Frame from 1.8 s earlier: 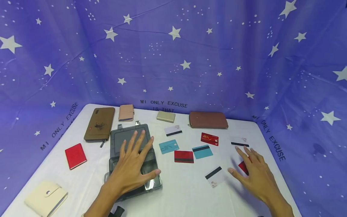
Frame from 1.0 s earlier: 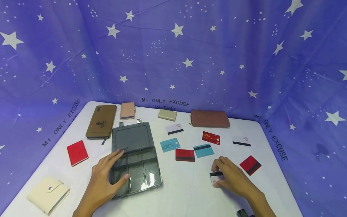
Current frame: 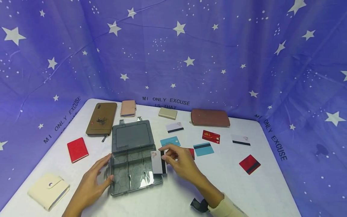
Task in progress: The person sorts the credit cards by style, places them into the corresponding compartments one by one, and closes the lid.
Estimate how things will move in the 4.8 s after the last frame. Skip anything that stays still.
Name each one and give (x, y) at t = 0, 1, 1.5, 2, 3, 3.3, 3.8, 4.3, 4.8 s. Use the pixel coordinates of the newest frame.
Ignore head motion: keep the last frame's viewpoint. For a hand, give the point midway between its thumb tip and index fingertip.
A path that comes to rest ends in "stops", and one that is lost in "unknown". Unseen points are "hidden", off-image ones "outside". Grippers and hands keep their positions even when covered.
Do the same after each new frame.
white card with black stripe: (158, 162) (153, 173) stops
red card with black stripe: (190, 153) (190, 153) (183, 153) (180, 156) (137, 175) stops
blue VIP card: (170, 142) (170, 142) (170, 142) (170, 142) (170, 142) (170, 142) (170, 142) (170, 145) (158, 141)
right hand: (168, 155) (159, 164) (185, 150) (187, 152) (146, 168) (145, 172) (162, 147) (174, 145) (167, 134)

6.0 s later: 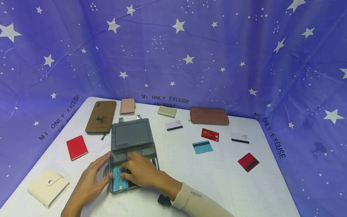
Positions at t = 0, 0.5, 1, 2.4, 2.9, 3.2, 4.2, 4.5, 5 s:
white card with black stripe: (240, 138) (240, 138) (240, 138) (198, 149) (153, 163) (151, 169) stops
white card with black stripe: (174, 125) (174, 125) (174, 125) (174, 125) (174, 125) (174, 125) (172, 128) (173, 128) (175, 141)
right hand: (128, 173) (166, 147) (216, 139) (205, 141) (164, 155) (159, 160) (175, 131) (177, 127) (178, 134)

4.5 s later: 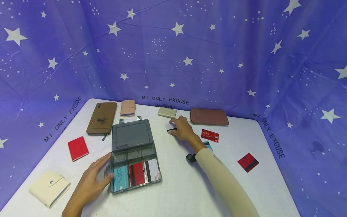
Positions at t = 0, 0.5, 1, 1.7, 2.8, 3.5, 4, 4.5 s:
white card with black stripe: (172, 128) (174, 142) (160, 151) (151, 170) stops
blue card with black stripe: (208, 146) (208, 146) (208, 146) (208, 146) (200, 148) (178, 169) (133, 169) (122, 175)
right hand: (177, 127) (178, 135) (169, 143) (159, 163) (206, 150) (180, 161) (141, 160) (130, 165)

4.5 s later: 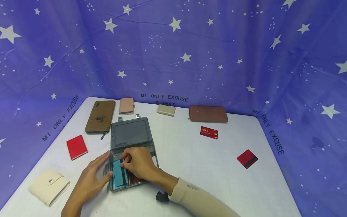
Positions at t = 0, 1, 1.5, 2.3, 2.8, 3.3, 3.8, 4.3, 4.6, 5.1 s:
red VIP card: (209, 133) (209, 133) (208, 132) (166, 152) (138, 168) (136, 172) stops
red card with black stripe: (247, 159) (247, 159) (247, 159) (247, 159) (247, 159) (247, 159) (247, 159) (246, 159) (243, 160) (205, 162)
right hand: (128, 163) (188, 134) (215, 132) (174, 145) (146, 160) (145, 166) (197, 151) (250, 152) (252, 158) (212, 155)

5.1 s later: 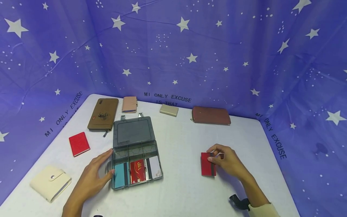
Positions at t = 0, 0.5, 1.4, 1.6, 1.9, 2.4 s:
red card with black stripe: (208, 164) (162, 165) (138, 171) (138, 171) (138, 171) hidden
gray plastic compartment box with lid: (136, 151) (136, 151) (136, 151) (136, 151) (136, 148) (137, 163)
left hand: (121, 161) (121, 161) (121, 161) (122, 161) (122, 160) (117, 149)
right hand: (215, 157) (171, 157) (154, 134) (159, 128) (161, 124) (156, 162)

